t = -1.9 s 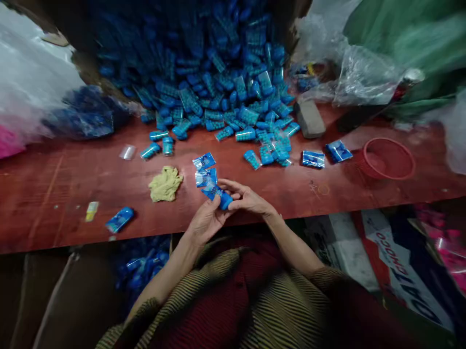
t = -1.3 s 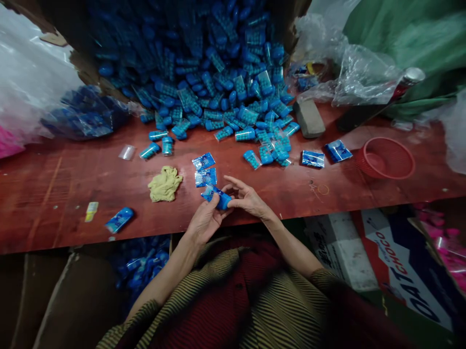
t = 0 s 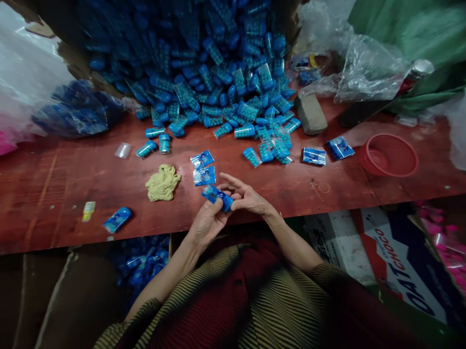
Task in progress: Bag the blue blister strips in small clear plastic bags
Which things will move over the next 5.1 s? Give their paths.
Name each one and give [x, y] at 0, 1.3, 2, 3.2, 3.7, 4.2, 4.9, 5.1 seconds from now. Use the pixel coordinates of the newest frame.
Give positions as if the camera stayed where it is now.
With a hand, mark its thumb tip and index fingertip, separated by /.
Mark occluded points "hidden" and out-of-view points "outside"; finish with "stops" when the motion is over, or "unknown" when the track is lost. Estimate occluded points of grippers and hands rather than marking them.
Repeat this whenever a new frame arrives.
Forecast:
blue container with printed sleeve: [218, 198] [221, 198] [193, 198] [106, 193] stops
crumpled yellow cloth: [163, 182] [163, 182] [163, 182] [158, 180] [175, 174] [172, 180] stops
left hand: [224, 196]/[224, 188] [229, 201]/[230, 190] [198, 197]/[197, 195] [150, 180]/[142, 171] [179, 178]/[167, 171] [197, 189]/[193, 186] [194, 188]/[190, 185] [195, 187]/[188, 183]
right hand: [229, 209]/[218, 174] [229, 207]/[220, 182] [220, 200]/[215, 184] [158, 190]/[150, 176] [211, 183]/[208, 174] [212, 179]/[209, 175] [209, 181]/[205, 177] [210, 178]/[208, 175]

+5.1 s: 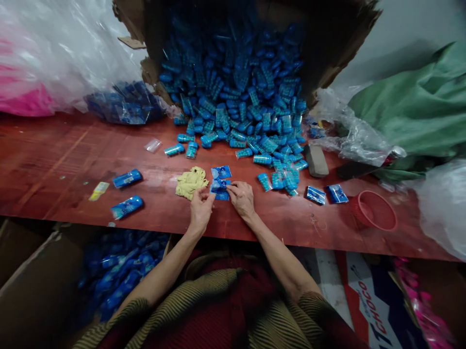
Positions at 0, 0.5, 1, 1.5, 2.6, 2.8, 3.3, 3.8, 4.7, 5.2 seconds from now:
blue blister-pattern container: [265, 182] [265, 182] [265, 182] [265, 182] [247, 195] [247, 197] [246, 199] [244, 202] stops
left hand: [215, 193]/[207, 189] [228, 194]/[223, 192] [231, 190]/[224, 190] [230, 195]/[225, 196] [226, 196]/[225, 202] [225, 197]/[223, 200] [224, 197]/[220, 197] [223, 193]/[220, 194] [223, 195]/[223, 198] [223, 198]/[227, 200]
right hand: [227, 189]/[224, 186] [229, 189]/[226, 186] [231, 189]/[230, 197] [241, 191]/[237, 203] [250, 197]/[254, 186] [250, 200]/[256, 189] [247, 205]/[254, 189] [245, 208]/[252, 196] [247, 209]/[256, 200] [242, 216]/[255, 203]

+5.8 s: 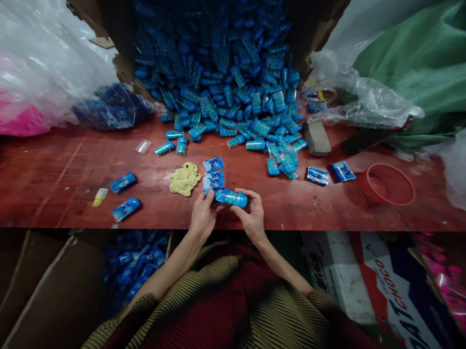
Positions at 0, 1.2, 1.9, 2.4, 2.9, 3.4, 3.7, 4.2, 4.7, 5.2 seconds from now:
blue printed plastic sleeve: [216, 194] [219, 192] [221, 193] [222, 197] [223, 200] [222, 200] [221, 200] [221, 200] [220, 201] [219, 196]
left hand: [215, 189]/[215, 189] [228, 199]/[229, 196] [232, 201]/[234, 194] [232, 199]/[233, 192] [233, 201]/[234, 193] [233, 198]/[234, 193] [234, 199]/[233, 195] [233, 201]/[235, 195] [234, 200]/[236, 196] [230, 194]/[231, 194]
right hand: [232, 207]/[241, 193] [226, 221]/[231, 182] [232, 217]/[228, 183] [233, 213]/[232, 183] [234, 220]/[230, 182] [231, 218]/[228, 183] [232, 217]/[229, 183] [231, 218]/[228, 185] [230, 217]/[227, 185] [227, 215]/[226, 192]

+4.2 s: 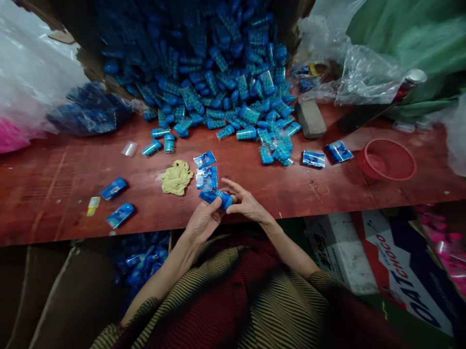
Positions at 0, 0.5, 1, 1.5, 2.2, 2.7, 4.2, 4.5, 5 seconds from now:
left hand: [224, 196]/[227, 190] [225, 195]/[228, 191] [220, 190]/[223, 189] [225, 198]/[228, 193] [225, 195]/[226, 191] [226, 197]/[227, 193] [217, 193]/[222, 193] [220, 196]/[222, 195] [218, 199]/[223, 199]
right hand: [225, 214]/[219, 180] [223, 213]/[218, 180] [220, 211]/[218, 187] [222, 211]/[220, 185] [221, 211]/[219, 186] [222, 212]/[218, 186] [229, 196]/[220, 189] [221, 206]/[216, 192] [221, 210]/[217, 195]

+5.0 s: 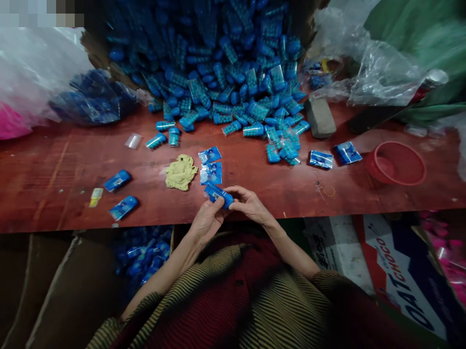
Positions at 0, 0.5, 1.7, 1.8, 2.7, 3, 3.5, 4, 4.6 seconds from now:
left hand: [224, 196]/[228, 196] [228, 195]/[231, 193] [216, 194]/[220, 191] [217, 196]/[217, 194] [213, 199]/[214, 194] [217, 204]/[213, 192] [219, 204]/[217, 201] [213, 204]/[217, 194] [212, 200]/[211, 198]
right hand: [227, 207]/[223, 192] [227, 201]/[222, 190] [225, 199]/[224, 186] [223, 201]/[223, 186] [226, 209]/[217, 201] [224, 204]/[225, 187] [222, 201]/[223, 199] [221, 197]/[220, 198] [219, 201]/[220, 200]

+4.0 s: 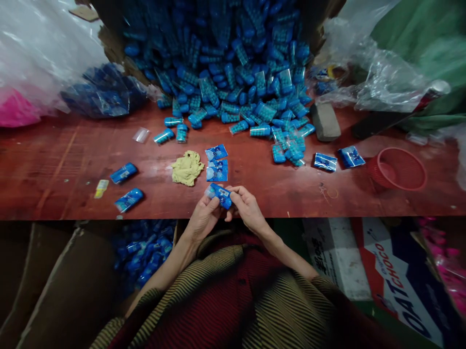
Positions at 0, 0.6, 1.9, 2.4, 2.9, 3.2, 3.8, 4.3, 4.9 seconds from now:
blue blister-pattern container: [220, 196] [218, 194] [218, 194] [121, 190] [116, 185] stops
blue blister-pattern container: [278, 153] [278, 153] [278, 153] [278, 153] [278, 153] [265, 154] [260, 161] stops
blue printed plastic sleeve: [220, 196] [218, 194] [218, 194] [121, 190] [116, 185] stops
left hand: [221, 198]/[224, 190] [219, 195]/[217, 193] [220, 195]/[219, 193] [143, 187]/[119, 176] [189, 173]/[175, 162] [220, 171]/[214, 158] [195, 173]/[184, 160] [195, 187]/[194, 180] [207, 186]/[207, 184]
right hand: [229, 192]/[226, 194] [226, 196]/[226, 196] [219, 204]/[218, 188] [185, 185]/[185, 164] [232, 163]/[232, 151] [259, 162]/[256, 155] [214, 196]/[210, 184] [220, 185]/[219, 186] [222, 180]/[220, 179]

